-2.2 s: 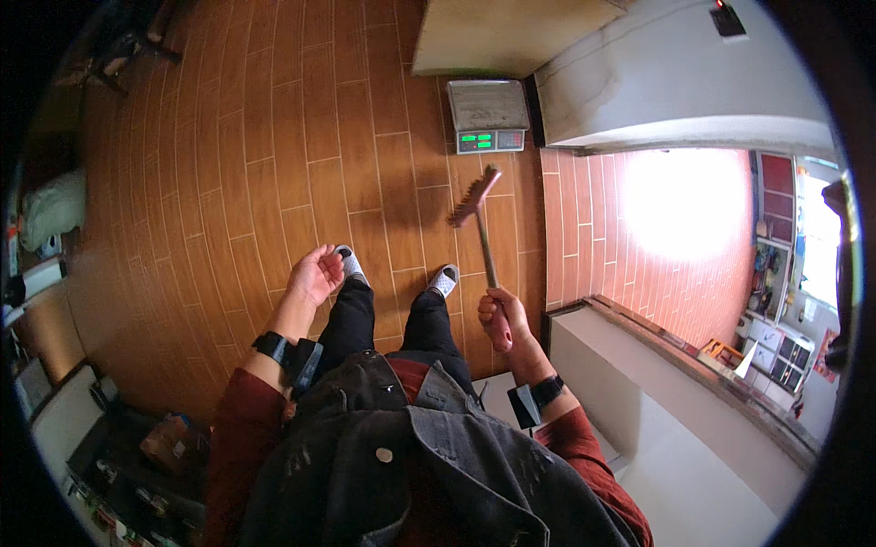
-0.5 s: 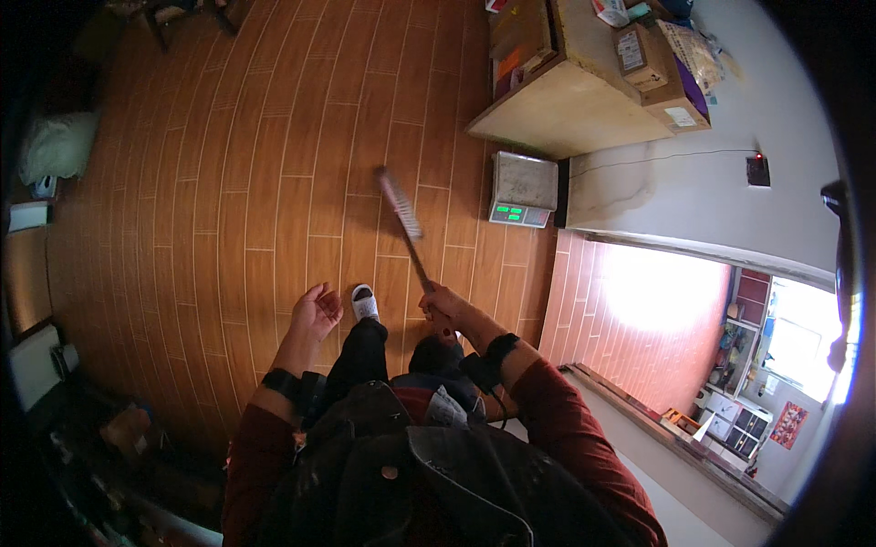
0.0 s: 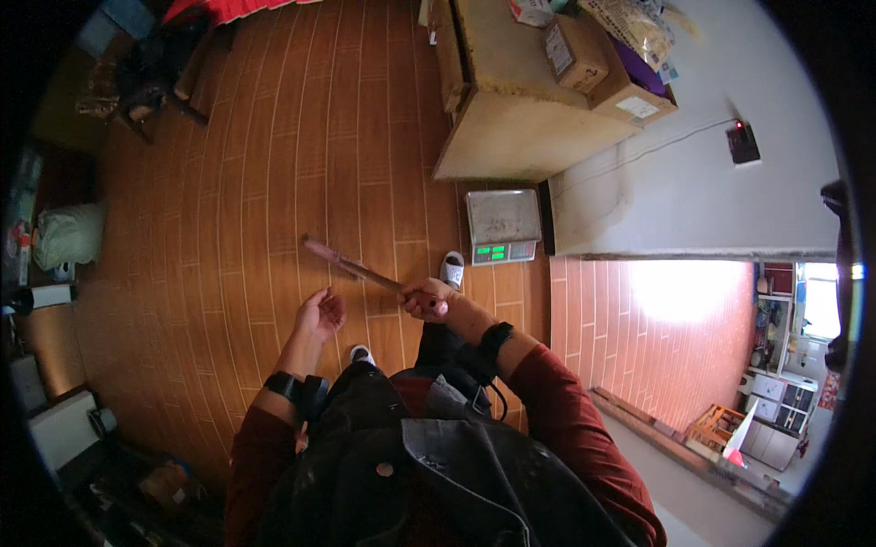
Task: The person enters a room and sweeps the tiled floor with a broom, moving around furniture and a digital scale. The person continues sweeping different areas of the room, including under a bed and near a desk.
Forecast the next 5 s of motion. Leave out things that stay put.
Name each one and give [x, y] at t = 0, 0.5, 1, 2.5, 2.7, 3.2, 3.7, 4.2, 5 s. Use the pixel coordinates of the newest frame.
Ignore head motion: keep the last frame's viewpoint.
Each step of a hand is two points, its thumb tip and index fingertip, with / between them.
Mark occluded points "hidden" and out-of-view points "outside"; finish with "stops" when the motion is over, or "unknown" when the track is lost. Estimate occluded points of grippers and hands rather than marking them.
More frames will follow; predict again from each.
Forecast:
pink broom: [370, 275] [561, 173] [594, 166] [445, 166] [429, 177] [465, 147] [592, 140] [591, 145] [603, 141]
left hand: [322, 289]/[330, 291] [415, 195]/[423, 199] [424, 181]/[431, 185] [437, 194]/[443, 200] [426, 192]/[435, 196] [466, 163]/[484, 170] [461, 185]/[474, 194] [468, 182]/[479, 192] [483, 180]/[494, 189]
right hand: [407, 290]/[405, 294] [620, 213]/[612, 209] [628, 187]/[630, 186] [471, 200]/[457, 206] [453, 183]/[433, 183] [481, 171]/[484, 160] [619, 153]/[621, 147] [607, 151]/[605, 145] [633, 147]/[633, 144]

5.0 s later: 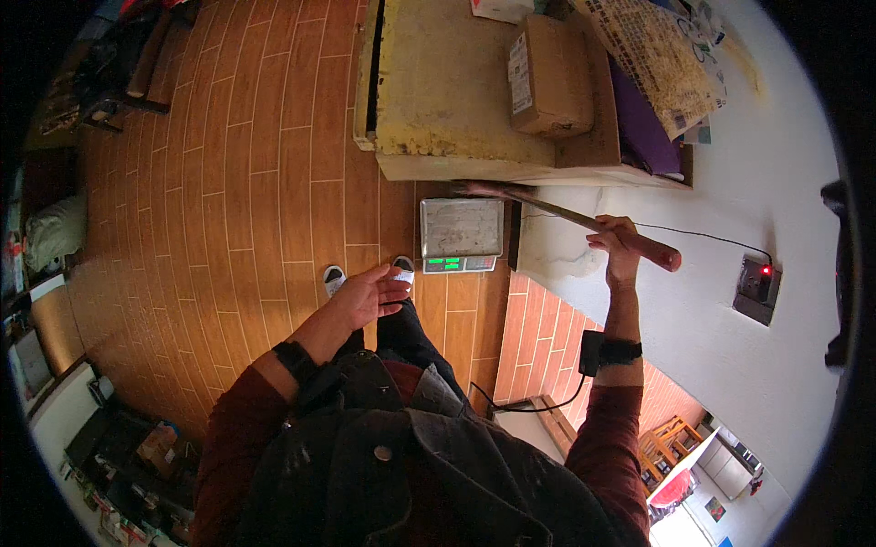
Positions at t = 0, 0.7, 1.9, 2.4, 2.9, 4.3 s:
pink broom: [564, 213] [539, 216] [305, 268] [370, 288] [368, 300] [268, 225]
left hand: [384, 265]/[398, 272] [384, 272]/[396, 279] [275, 305]/[290, 307] [269, 322]/[279, 321] [259, 347]/[266, 345] [152, 306]/[154, 303]
right hand: [605, 231]/[606, 225] [565, 219]/[564, 223] [324, 285]/[328, 268] [387, 291]/[383, 294] [386, 317]/[386, 324] [268, 257]/[273, 263]

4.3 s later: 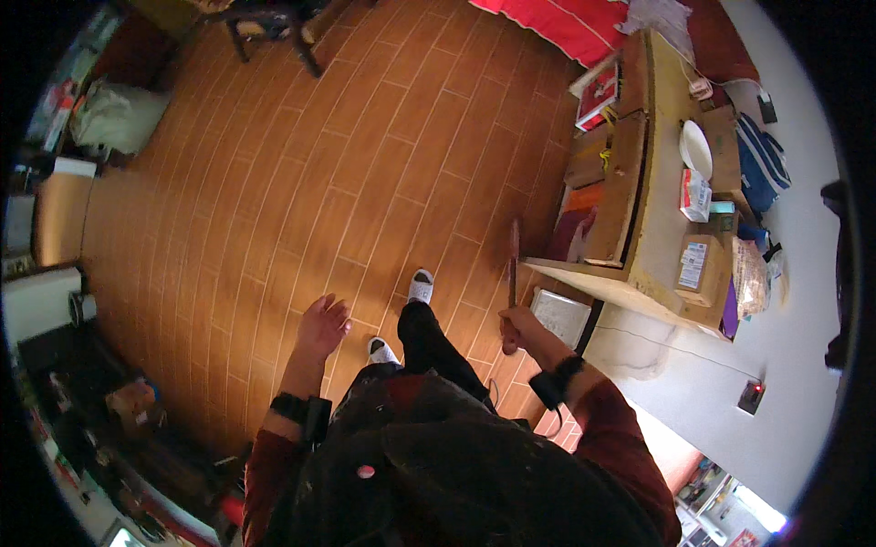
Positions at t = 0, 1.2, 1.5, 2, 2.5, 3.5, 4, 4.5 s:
pink broom: [513, 284] [545, 203] [521, 142] [553, 101] [520, 58] [526, 5] outside [531, 17]
left hand: [320, 298]/[329, 298] [375, 136]/[375, 143] [397, 112]/[399, 119] [427, 76]/[425, 83] [436, 30]/[433, 36] [448, 3]/[451, 9] [452, 12]/[456, 15] [462, 50]/[465, 52]
right hand: [497, 310]/[507, 318] [533, 224]/[533, 229] [515, 161]/[517, 166] [558, 133]/[558, 137] [518, 71]/[517, 74] [533, 13]/[536, 14] outside [527, 21]/[527, 21]

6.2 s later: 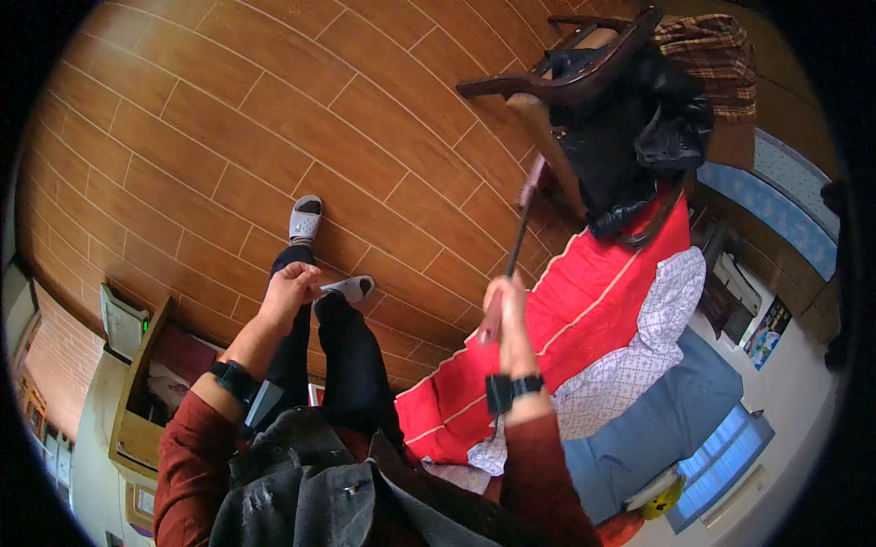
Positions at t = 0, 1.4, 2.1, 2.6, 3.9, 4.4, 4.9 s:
pink broom: [516, 252] [412, 320] [401, 385] [376, 16] outside [456, 32] [460, 137]
left hand: [313, 270]/[317, 275] [290, 312]/[295, 316] [225, 262]/[233, 276] [150, 35]/[156, 47] outside outside outside
right hand: [498, 281]/[497, 271] [404, 366]/[398, 366] [401, 396]/[393, 397] [373, 47]/[375, 63] outside [422, 120]/[436, 105] [411, 150]/[415, 160]

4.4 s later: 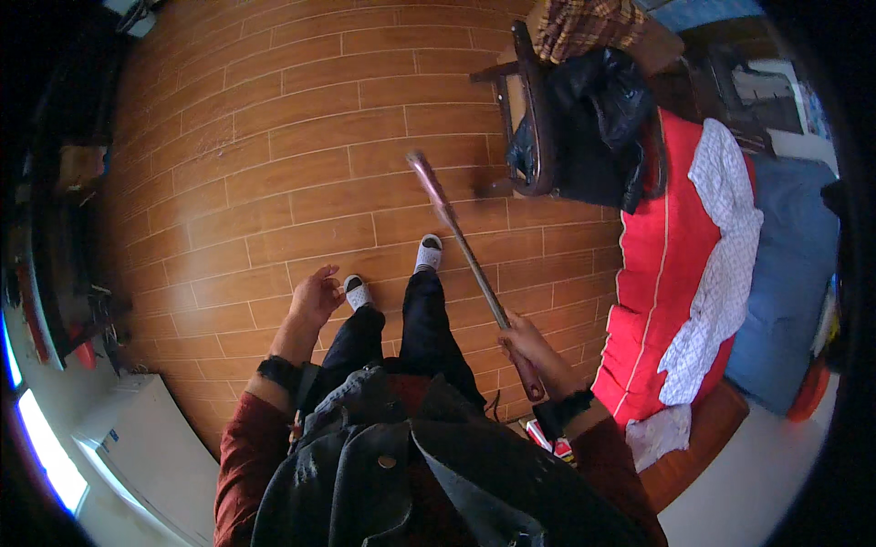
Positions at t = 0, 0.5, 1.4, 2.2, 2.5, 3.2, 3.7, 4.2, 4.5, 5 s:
pink broom: [475, 269] [512, 283] [449, 273] [476, 221] [454, 159] [412, 63] outside outside outside outside
left hand: [328, 268]/[334, 270] [357, 287]/[362, 289] [334, 263]/[336, 265] [346, 224]/[351, 228] [326, 181]/[331, 183] [295, 86]/[298, 89] outside outside outside outside
right hand: [500, 333]/[496, 309] [498, 308]/[503, 313] [430, 300]/[438, 311] [466, 245]/[476, 254] [471, 193]/[477, 199] [401, 83]/[403, 85] [425, 5]/[426, 7] [497, 2]/[491, 4] outside outside

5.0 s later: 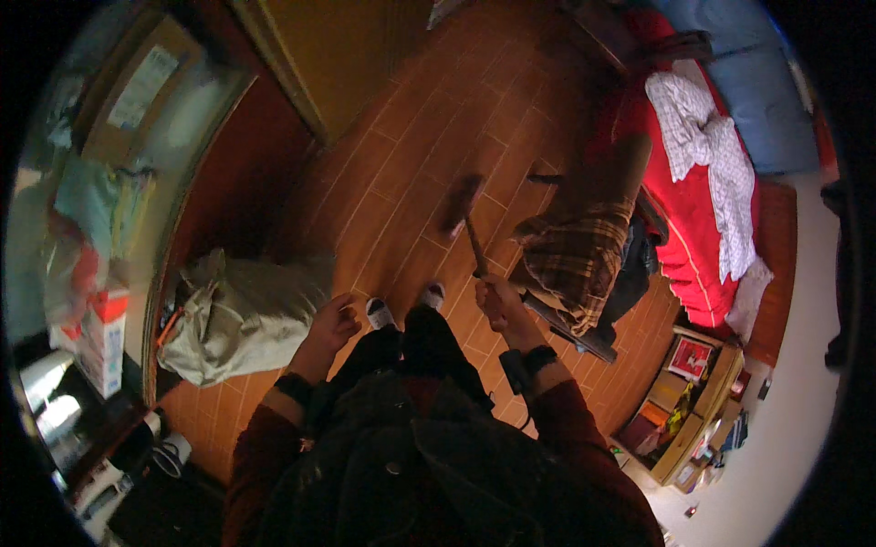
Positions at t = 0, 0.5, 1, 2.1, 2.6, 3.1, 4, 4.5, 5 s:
pink broom: [476, 249] [504, 193] [542, 140] [578, 79] [612, 84] [561, 12] outside outside [517, 37]
left hand: [346, 295]/[353, 298] [338, 188]/[340, 192] [412, 77]/[413, 81] outside/[490, 0] outside outside outside [578, 40]/[577, 41] [602, 95]/[601, 95]
right hand: [486, 274]/[485, 283] [490, 195]/[490, 198] [526, 153]/[525, 157] [569, 81]/[569, 81] [608, 79]/[604, 83] [573, 22]/[573, 26] outside [546, 3]/[551, 3] [527, 27]/[530, 26]

